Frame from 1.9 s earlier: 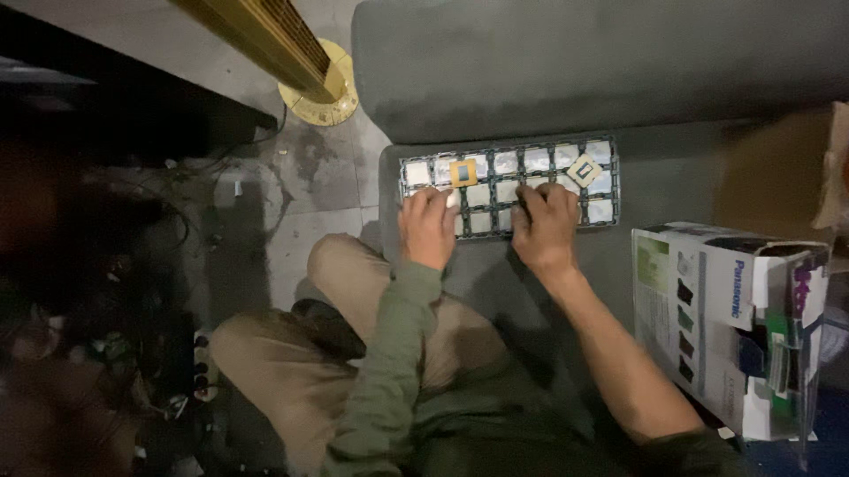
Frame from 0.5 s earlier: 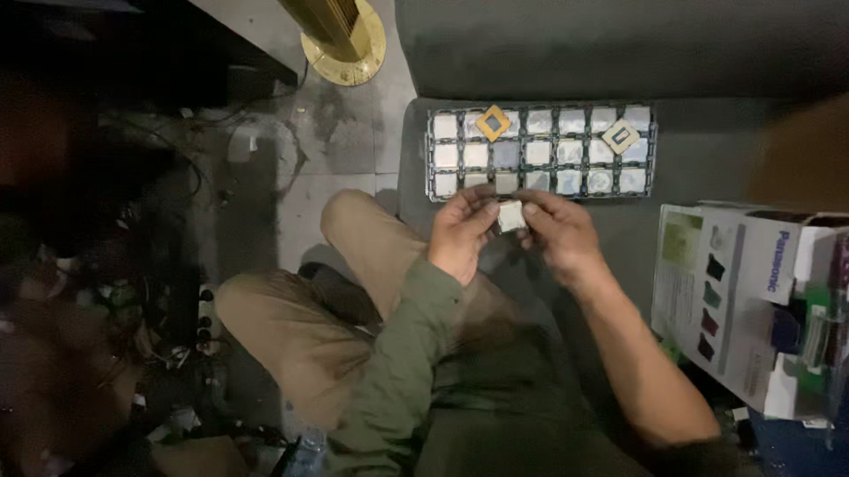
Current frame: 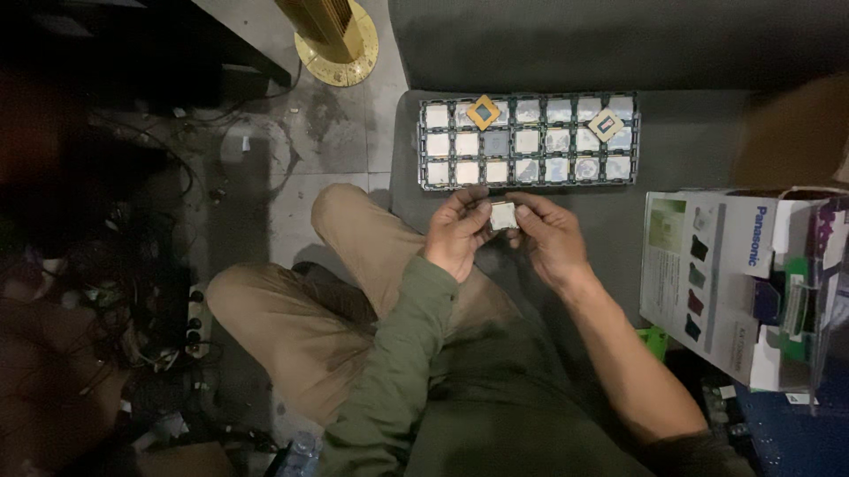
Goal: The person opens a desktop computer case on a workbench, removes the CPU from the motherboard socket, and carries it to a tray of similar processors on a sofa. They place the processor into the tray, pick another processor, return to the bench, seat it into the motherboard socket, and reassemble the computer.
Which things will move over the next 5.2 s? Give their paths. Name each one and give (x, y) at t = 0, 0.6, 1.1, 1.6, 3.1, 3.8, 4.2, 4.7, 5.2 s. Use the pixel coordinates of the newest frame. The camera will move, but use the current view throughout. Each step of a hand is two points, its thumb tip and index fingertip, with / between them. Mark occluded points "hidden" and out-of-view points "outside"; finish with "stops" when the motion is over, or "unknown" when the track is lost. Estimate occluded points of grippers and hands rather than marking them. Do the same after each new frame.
silver processor with clean lid: (503, 216) (504, 215) (504, 215) (501, 214) (497, 206) (465, 201) (324, 129) hidden hidden
left hand: (484, 206)/(485, 195) (484, 205)/(486, 193) (485, 204)/(487, 193) (487, 203)/(486, 194) (480, 195)/(480, 187) (474, 214)/(455, 183) (283, 135)/(316, 112) outside unknown
right hand: (519, 205)/(506, 195) (518, 204)/(506, 193) (517, 204)/(505, 191) (512, 199)/(504, 196) (504, 203)/(500, 185) (478, 221)/(464, 180) (355, 126)/(361, 21) unknown

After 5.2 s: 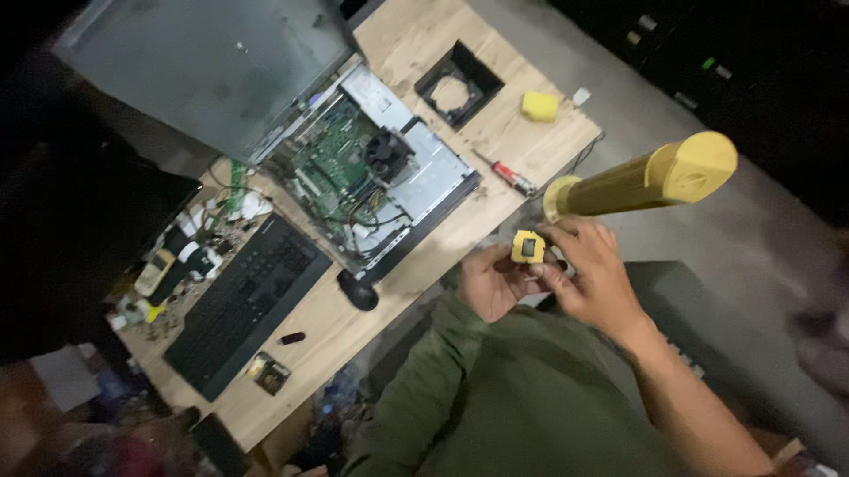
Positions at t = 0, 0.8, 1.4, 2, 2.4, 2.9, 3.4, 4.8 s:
silver processor with clean lid: (528, 248) (547, 333) (605, 353) stops
silver processor with gray smears: (624, 347) (624, 347) (624, 347) (624, 347) (624, 347) (611, 339) (611, 359) (590, 358)
gold-faced processor: (617, 341) (617, 341) (617, 341) (617, 341) (601, 336) (599, 336) (595, 327) (595, 327)
left hand: (504, 243)/(537, 248) (541, 330)/(544, 327) (552, 352)/(557, 347) (563, 346)/(568, 338) (595, 343)/(606, 330) (592, 345)/(604, 329) (601, 361)/(610, 342) (585, 364)/(592, 346)
right hand: (538, 274)/(543, 232) (537, 347)/(553, 329) (595, 360)/(608, 349) (597, 357)/(607, 345) (610, 351)/(621, 340) (610, 347)/(622, 338) (626, 366)/(630, 361) (604, 360)/(604, 355)

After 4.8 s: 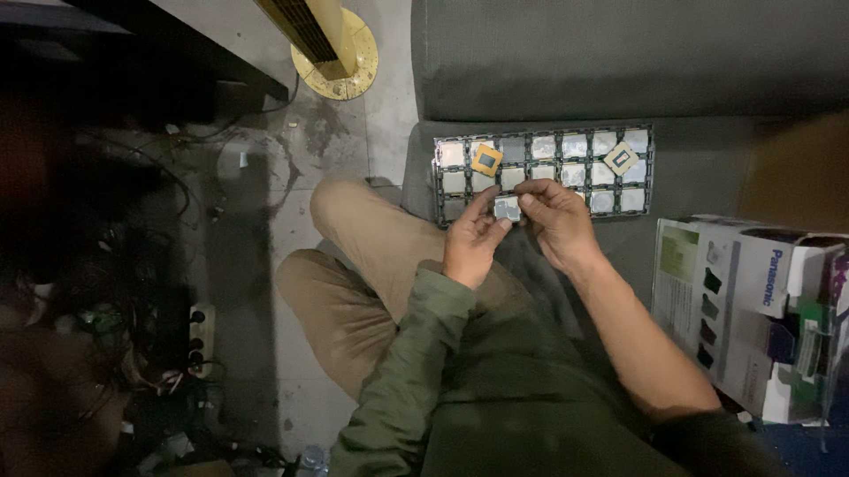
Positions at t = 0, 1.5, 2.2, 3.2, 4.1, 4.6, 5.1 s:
silver processor with gray smears: (507, 208) (501, 205) (506, 141) (494, 139) (492, 130) stops
black tray of processors: (543, 175) (543, 175) (543, 175) (543, 175) (528, 168) (529, 171) (529, 164)
left hand: (506, 222)/(498, 188) (501, 217)/(494, 188) (486, 216)/(486, 197) (478, 211)/(482, 193) (438, 197)/(420, 180) (423, 188)/(416, 173) (427, 182)/(420, 167)
right hand: (522, 195)/(517, 189) (512, 222)/(505, 192) (517, 160)/(514, 130) (506, 151)/(501, 132) (629, 149)/(672, 134) (642, 152)/(638, 135) (528, 204)/(528, 193)

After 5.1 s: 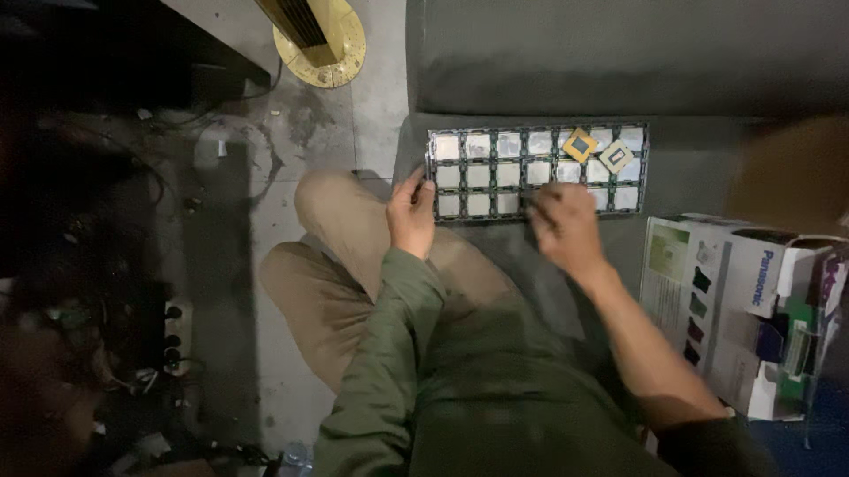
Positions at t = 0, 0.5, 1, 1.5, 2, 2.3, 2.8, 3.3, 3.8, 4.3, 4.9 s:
silver processor with gold underside: (478, 146) (478, 146) (478, 146) (483, 141) (487, 193) (493, 200) (494, 202) (499, 202) (498, 200) (497, 200) (261, 139)
left hand: (430, 184)/(422, 169) (432, 182)/(429, 161) (437, 183)/(432, 164) (438, 183)/(433, 164) (491, 210)/(476, 170) (496, 216)/(484, 183) (499, 217)/(489, 186) (502, 218)/(493, 184) (500, 214)/(491, 181) (504, 215)/(490, 181) (274, 171)/(338, 124)
right hand: (532, 211)/(533, 200) (496, 186)/(494, 158) (491, 164)/(491, 129) (493, 153)/(495, 126) (503, 186)/(495, 174) (508, 189)/(497, 180) (507, 194)/(497, 182) (517, 184)/(502, 184) (514, 187)/(501, 182) (514, 187)/(501, 182) (423, 54)/(409, 31)

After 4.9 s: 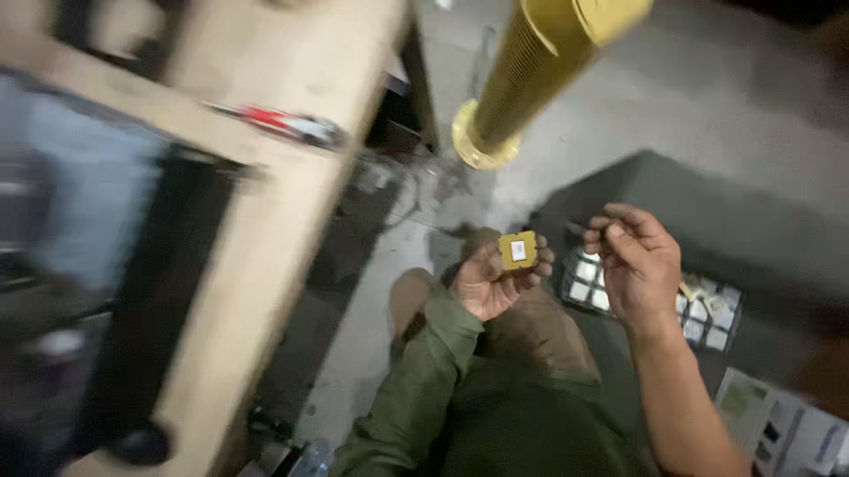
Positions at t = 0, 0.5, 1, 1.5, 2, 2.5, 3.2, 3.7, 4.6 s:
silver processor with gold underside: (517, 250) (348, 104) (19, 209) (84, 173) (66, 166) (79, 168) (15, 145) stops
open desktop computer case: (86, 252) (86, 252) (86, 252) (86, 252) (86, 252) (86, 252) (86, 252) (86, 252) (118, 184)
left hand: (492, 259)/(536, 243) (387, 181)/(461, 138) (125, 213)/(106, 207) (142, 175)/(159, 177) (188, 203)/(171, 181) (201, 207)/(186, 190) (193, 208)/(162, 212) (198, 163)/(207, 159) (177, 217)/(189, 224)
right hand: (615, 226)/(610, 209) (581, 158)/(566, 159) (488, 190)/(499, 196) (522, 215)/(541, 213) (509, 183)/(522, 185) (516, 189)/(530, 193) (513, 195)/(525, 196) (510, 191)/(523, 189) (346, 119)/(348, 131)

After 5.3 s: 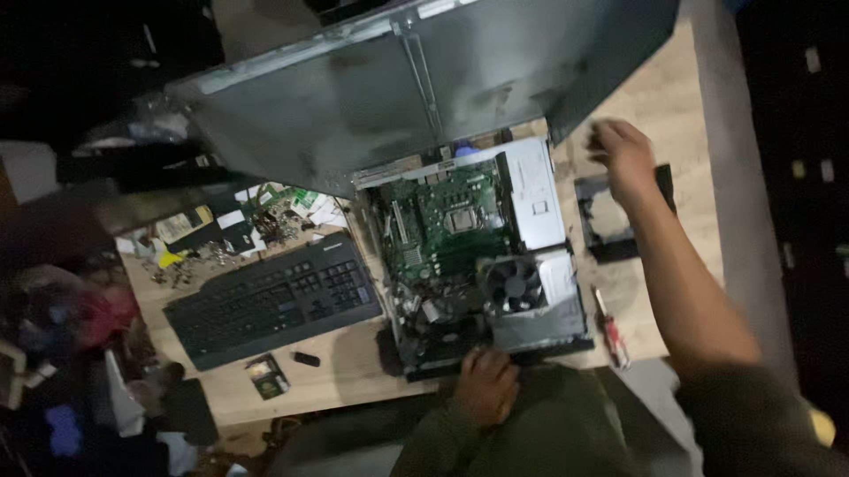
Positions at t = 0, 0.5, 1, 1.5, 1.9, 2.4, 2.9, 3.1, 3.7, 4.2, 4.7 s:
left hand: (517, 386)/(513, 368) (526, 366)/(520, 356) (524, 354)/(511, 342) (443, 333)/(438, 317) (446, 336)/(443, 319) (446, 333)/(444, 316) (446, 334)/(445, 317) (447, 335)/(446, 317) (448, 331)/(446, 314) (301, 284)/(292, 276) (238, 269)/(206, 270)
right hand: (603, 126)/(591, 127) (514, 99)/(513, 106) (619, 251)/(621, 245) (591, 313)/(583, 307) (595, 316)/(594, 314) (607, 311)/(593, 301) (607, 313)/(590, 302) (610, 314)/(594, 302) (610, 312)/(598, 299) (616, 275)/(588, 254) (605, 269)/(585, 246)

